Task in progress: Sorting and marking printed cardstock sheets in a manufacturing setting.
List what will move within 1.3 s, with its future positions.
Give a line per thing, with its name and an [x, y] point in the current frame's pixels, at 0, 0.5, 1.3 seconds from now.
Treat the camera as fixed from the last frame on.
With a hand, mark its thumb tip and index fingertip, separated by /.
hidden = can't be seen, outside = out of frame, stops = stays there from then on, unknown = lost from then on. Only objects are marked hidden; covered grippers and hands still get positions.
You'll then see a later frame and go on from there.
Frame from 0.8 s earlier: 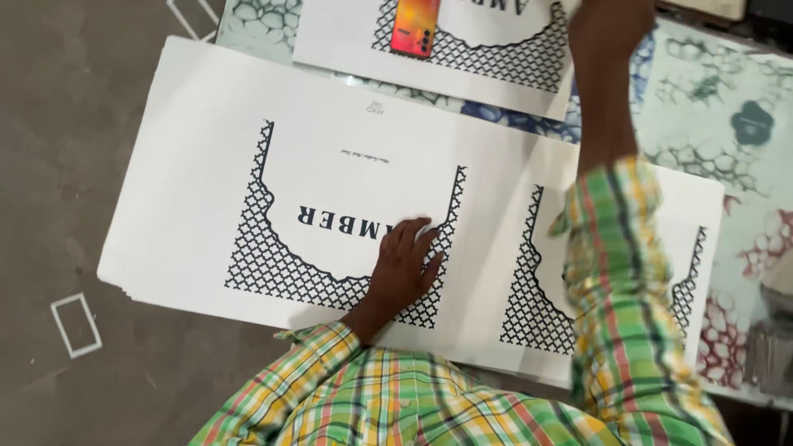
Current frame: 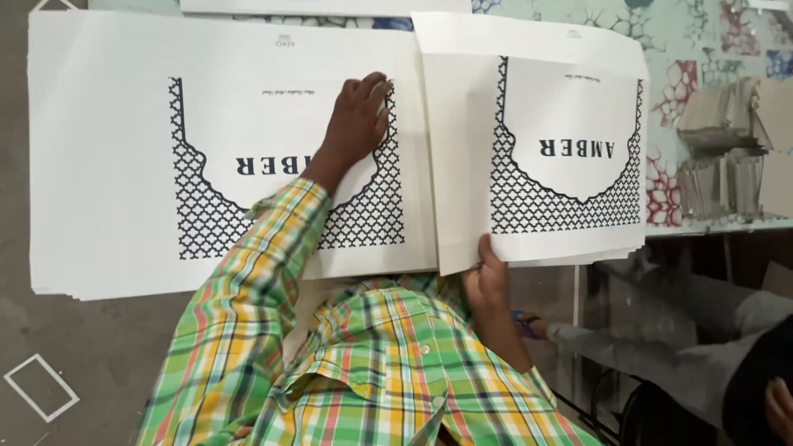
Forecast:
white AMBER printed cardstock sheet: [396, 149] [382, 155] [377, 159]
left hand: [386, 116]/[388, 87] [395, 105]/[388, 66] [396, 117]/[395, 89]
right hand: [489, 236]/[481, 225] [473, 241]/[472, 232] [478, 253]/[469, 246]

